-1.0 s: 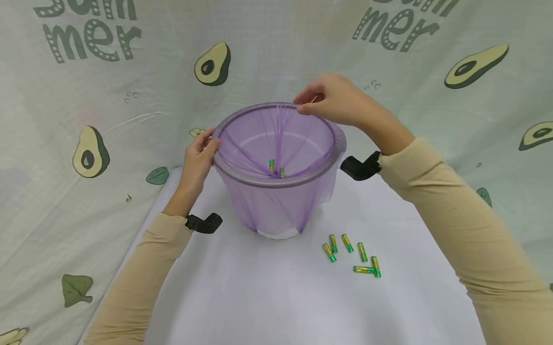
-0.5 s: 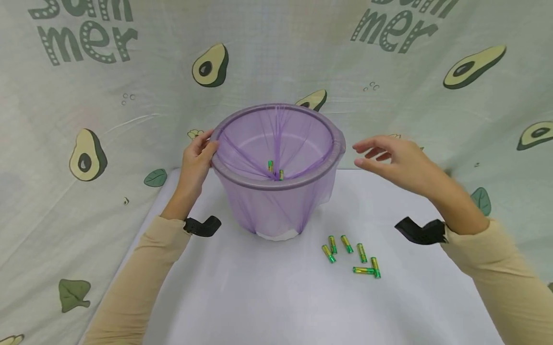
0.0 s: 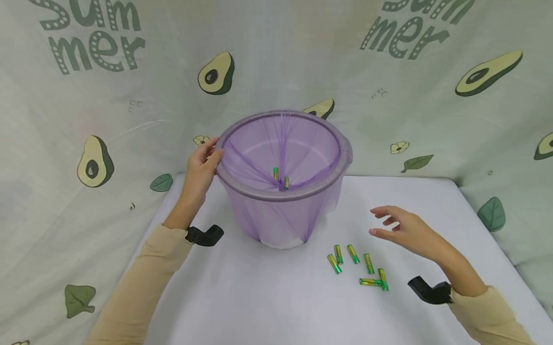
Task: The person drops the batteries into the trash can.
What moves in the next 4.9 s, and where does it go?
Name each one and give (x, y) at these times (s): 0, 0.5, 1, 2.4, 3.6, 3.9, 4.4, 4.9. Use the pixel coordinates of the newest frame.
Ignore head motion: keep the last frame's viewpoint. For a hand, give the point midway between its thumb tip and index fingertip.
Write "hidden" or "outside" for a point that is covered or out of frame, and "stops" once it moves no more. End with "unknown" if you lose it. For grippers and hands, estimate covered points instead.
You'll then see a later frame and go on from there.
green and gold battery: (369, 264) (369, 264) (370, 262) (372, 194) (327, 115) (298, 120) (257, 182) (267, 191)
right hand: (375, 224) (373, 254) (370, 258) (377, 192) (329, 105) (298, 113) (253, 134) (264, 132)

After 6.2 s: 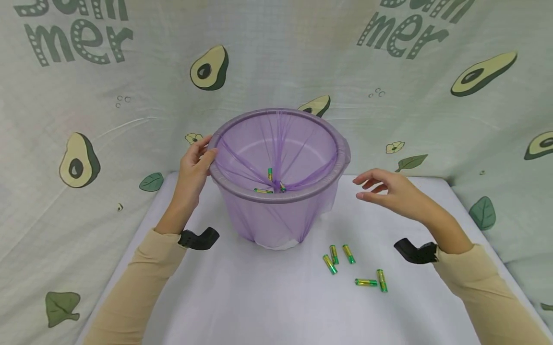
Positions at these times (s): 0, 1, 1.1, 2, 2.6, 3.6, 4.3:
green and gold battery: (349, 254) (349, 254) (349, 254) (348, 253) (349, 253) (355, 227) (361, 196)
right hand: (361, 191) (350, 242) (350, 244) (347, 253) (348, 253) (356, 225) (363, 194)

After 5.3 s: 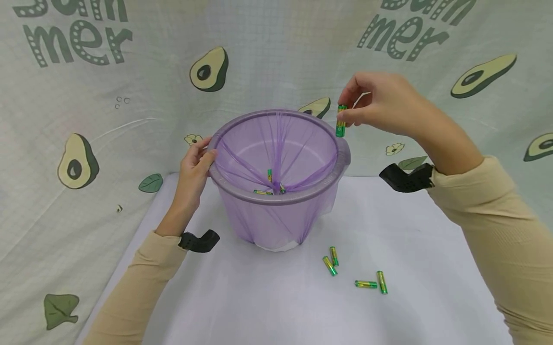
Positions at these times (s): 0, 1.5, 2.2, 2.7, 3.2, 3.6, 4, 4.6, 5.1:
green and gold battery: (341, 121) (283, 183) stops
right hand: (342, 112) (309, 112) (357, 143) (360, 216) (342, 248) (337, 255) (334, 254) (335, 257) (338, 257)

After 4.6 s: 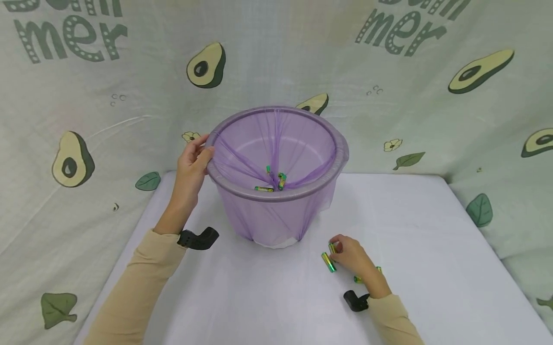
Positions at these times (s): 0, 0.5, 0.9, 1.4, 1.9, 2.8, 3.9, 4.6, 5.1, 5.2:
green and gold battery: (333, 249) (335, 249) (342, 240) (351, 225) (360, 196) (335, 138) (268, 130) hidden hidden hidden
right hand: (334, 253) (337, 253) (345, 244) (355, 221) (366, 191) (338, 128) (271, 120) (263, 131) (280, 123) (288, 121)

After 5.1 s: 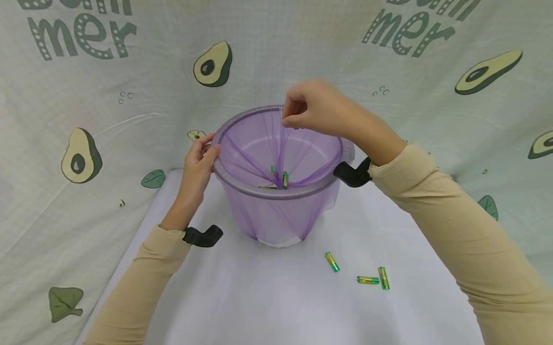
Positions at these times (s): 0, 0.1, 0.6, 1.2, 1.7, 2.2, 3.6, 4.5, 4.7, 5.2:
green and gold battery: (384, 278) (384, 278) (384, 278) (384, 278) (384, 278) (384, 278) (386, 278) (398, 235) (398, 221) (390, 191)
right hand: (287, 122) (295, 120) (339, 140) (374, 199) (382, 234) (386, 263) (387, 277) (400, 228) (401, 213) (393, 183)

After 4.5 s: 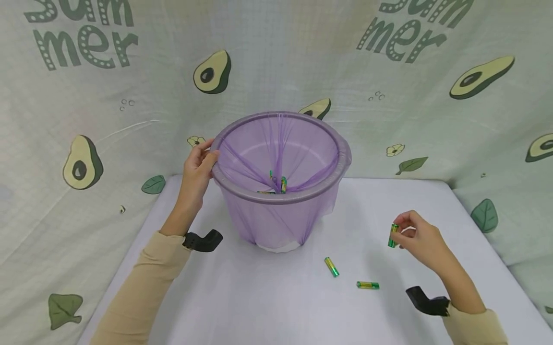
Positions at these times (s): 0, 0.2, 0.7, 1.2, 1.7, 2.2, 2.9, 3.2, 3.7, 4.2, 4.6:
green and gold battery: (393, 236) (391, 221) (382, 191) (366, 163) (339, 138) (307, 130) (277, 149) hidden hidden hidden hidden
right hand: (398, 232) (399, 216) (389, 186) (371, 157) (341, 129) (311, 121) (284, 138) (284, 142) (290, 142) (299, 147) (328, 154)

